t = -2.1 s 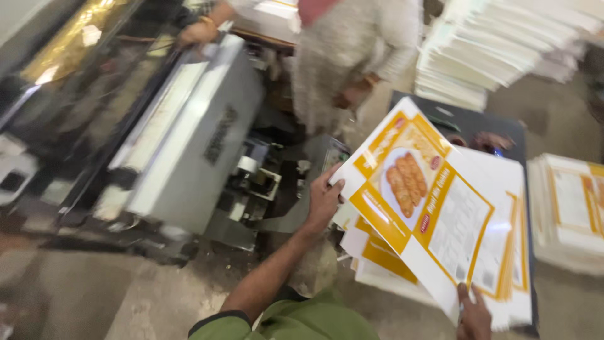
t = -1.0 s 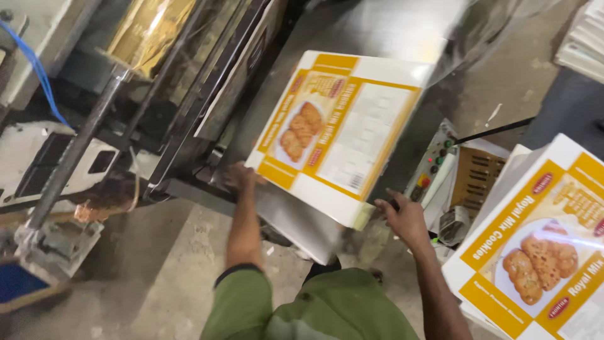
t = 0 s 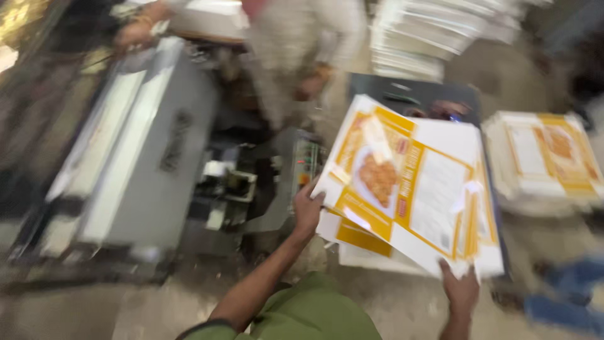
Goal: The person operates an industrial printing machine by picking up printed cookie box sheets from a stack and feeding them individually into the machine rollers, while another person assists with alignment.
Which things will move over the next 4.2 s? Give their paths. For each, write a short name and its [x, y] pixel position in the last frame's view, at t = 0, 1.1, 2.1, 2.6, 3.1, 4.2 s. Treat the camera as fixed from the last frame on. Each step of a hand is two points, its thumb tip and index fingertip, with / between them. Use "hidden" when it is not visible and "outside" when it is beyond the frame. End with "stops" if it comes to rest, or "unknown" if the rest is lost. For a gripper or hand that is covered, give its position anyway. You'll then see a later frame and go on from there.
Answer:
yellow and white cookie box sheet: [398, 184] [233, 156] hidden hidden hidden hidden
yellow and white cookie box sheet: hidden [370, 174] [397, 179] [276, 134] [234, 149] hidden
yellow and white cookie box sheet: hidden hidden hidden [419, 184] [419, 184] [401, 160]
left hand: [325, 194]/[323, 178] [161, 211]/[156, 207] [326, 212]/[321, 197] [207, 179]/[197, 166] [183, 211]/[179, 203] [341, 192]/[338, 178]
right hand: [439, 258]/[473, 260] [266, 191]/[272, 186] [429, 244]/[458, 241] [358, 198]/[365, 189] [284, 195]/[291, 189] [428, 227]/[446, 226]

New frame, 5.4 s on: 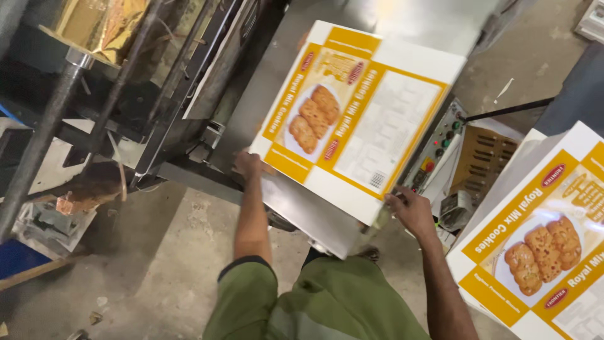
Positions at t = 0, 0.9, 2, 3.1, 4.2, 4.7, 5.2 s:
yellow and white cookie box sheet: [547, 247] [589, 227] [346, 112] hidden hidden hidden hidden
yellow and white cookie box sheet: hidden hidden [535, 225] [589, 209] [357, 116] hidden hidden
left hand: [255, 153]/[252, 146] [463, 251]/[463, 223] [254, 153]/[251, 142] [461, 215]/[463, 200] [272, 150]/[269, 140] [214, 126]/[215, 111] [458, 220]/[449, 200]
right hand: [391, 198]/[398, 190] [522, 291]/[538, 290] [391, 186]/[396, 179] [555, 294]/[595, 307] [399, 189]/[404, 185] [472, 320]/[473, 308] [593, 294]/outside

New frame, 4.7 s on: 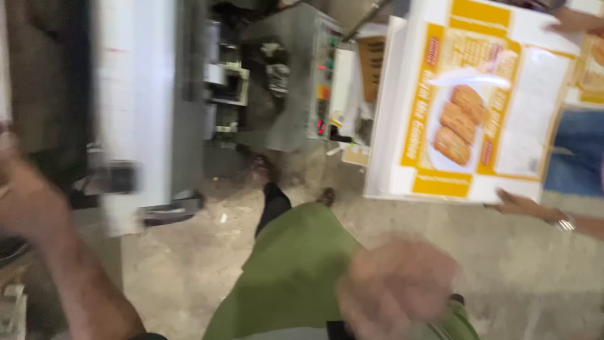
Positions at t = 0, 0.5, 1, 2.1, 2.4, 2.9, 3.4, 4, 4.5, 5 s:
yellow and white cookie box sheet: [483, 102] [483, 102] [459, 110] [152, 74] hidden hidden hidden hidden hidden hidden
yellow and white cookie box sheet: hidden hidden hidden [444, 133] [456, 89] [481, 94] [281, 91] [239, 73] hidden hidden
yellow and white cookie box sheet: hidden hidden hidden hidden hidden hidden [457, 137] [457, 137] [457, 137] [479, 82]
left hand: [26, 164]/[19, 145] [365, 157]/[353, 141] [365, 147]/[359, 124] [111, 168]/[115, 156] [274, 139]/[272, 125] [375, 132]/[370, 117] [202, 145]/[193, 131] [153, 146]/[145, 139] [283, 117]/[280, 110] [383, 125]/[382, 99]
right hand: [355, 262]/[352, 250] [491, 176]/[517, 168] [477, 190]/[510, 182] [352, 147]/[356, 123] [470, 161]/[498, 156] [490, 178]/[528, 173] [369, 133]/[376, 118] [304, 131]/[310, 113] [443, 158]/[470, 154] [461, 161]/[491, 161]

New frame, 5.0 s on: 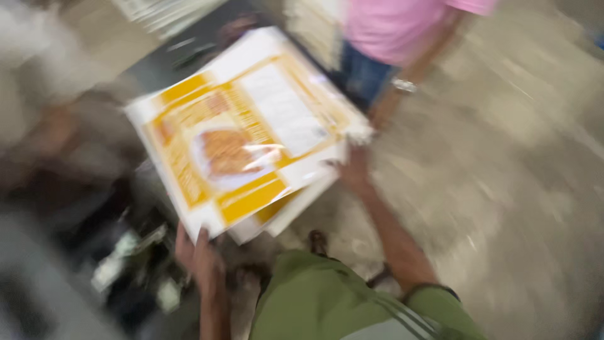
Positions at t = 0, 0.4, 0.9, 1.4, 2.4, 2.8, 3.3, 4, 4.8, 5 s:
yellow and white cookie box sheet: [243, 132] [107, 212] [133, 240] [41, 326] hidden hidden hidden hidden hidden hidden
yellow and white cookie box sheet: hidden [306, 115] [306, 115] [306, 115] [216, 136] [173, 197] [150, 224] hidden hidden hidden
yellow and white cookie box sheet: hidden hidden hidden hidden [315, 102] [315, 102] [315, 102] [279, 105] [171, 178] [170, 201]
left hand: [206, 225]/[191, 209] [104, 309]/[77, 302] [146, 328]/[137, 326] outside [135, 265]/[118, 253] [148, 314]/[136, 311] outside/[122, 339] [244, 206]/[219, 205] [130, 312]/[111, 307] [142, 323]/[132, 319]
right hand: [324, 162]/[346, 140] [258, 196]/[253, 186] [218, 228]/[219, 213] [216, 221]/[210, 202] [306, 158]/[300, 148] [216, 208]/[211, 192] [187, 241]/[187, 227] [315, 163]/[325, 145] [238, 202]/[236, 181] [208, 219]/[203, 204]

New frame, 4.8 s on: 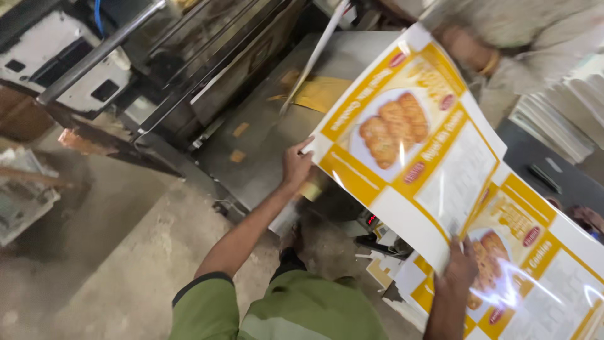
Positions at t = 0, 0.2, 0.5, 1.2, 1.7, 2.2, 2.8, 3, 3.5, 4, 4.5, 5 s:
yellow and white cookie box sheet: [413, 146] [378, 144] [363, 143] hidden hidden hidden hidden hidden hidden hidden hidden hidden
yellow and white cookie box sheet: [524, 269] [524, 269] [524, 269] [531, 239] [527, 230] [418, 135] [359, 123] [340, 113] hidden hidden hidden hidden
yellow and white cookie box sheet: hidden hidden hidden hidden hidden [522, 246] [522, 246] [522, 246] [538, 224] [515, 197] [377, 128] [365, 126]
left hand: [313, 154]/[314, 137] [282, 153]/[284, 144] [271, 149]/[272, 141] [380, 175]/[383, 168] [446, 217]/[448, 203] [319, 142]/[320, 128] [266, 139]/[264, 134] [263, 120]/[264, 116] [423, 216]/[418, 200] [426, 164]/[428, 148] [288, 146]/[289, 136] [276, 137]/[272, 133]
right hand: [450, 239]/[466, 229] [402, 199]/[414, 191] [386, 197]/[392, 194] [517, 308]/[544, 319] [525, 324]/[557, 339] [453, 217]/[465, 212] [390, 185]/[395, 179] [420, 203]/[429, 189] [493, 298]/[516, 306] [526, 297]/[526, 288] [404, 188]/[419, 183] [401, 183]/[407, 171]

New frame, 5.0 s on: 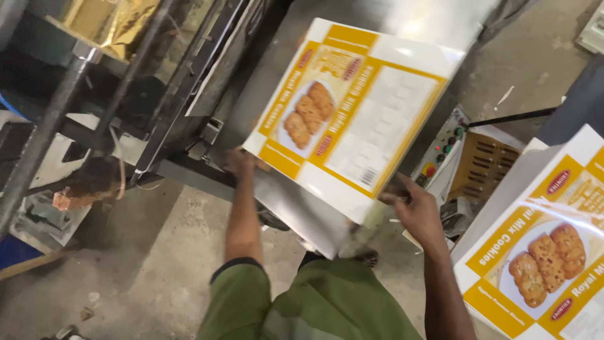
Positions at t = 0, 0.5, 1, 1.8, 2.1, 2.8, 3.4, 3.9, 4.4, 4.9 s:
yellow and white cookie box sheet: [547, 250] [547, 250] [538, 211] [364, 121] [351, 117] hidden hidden hidden hidden hidden
yellow and white cookie box sheet: hidden hidden hidden [545, 230] [545, 230] outside [540, 184] [375, 127] [355, 124] hidden
yellow and white cookie box sheet: hidden hidden hidden hidden hidden hidden [577, 245] [577, 245] [577, 245] [564, 216]
left hand: [248, 148]/[244, 143] [358, 188]/[362, 178] [453, 227]/[454, 208] [274, 159]/[273, 148] [248, 154]/[248, 145] [454, 230]/[446, 207] [426, 192]/[429, 165] [281, 164]/[280, 153] [252, 160]/[247, 153] [421, 212]/[418, 195]
right hand: [394, 201]/[400, 182] [553, 302]/[594, 309] [532, 298]/[559, 306] [405, 186]/[418, 177] [394, 188]/[400, 179] [541, 305]/[571, 315] [565, 291]/[556, 271] [416, 191]/[431, 180] [421, 200]/[429, 186] [530, 289]/[560, 295]

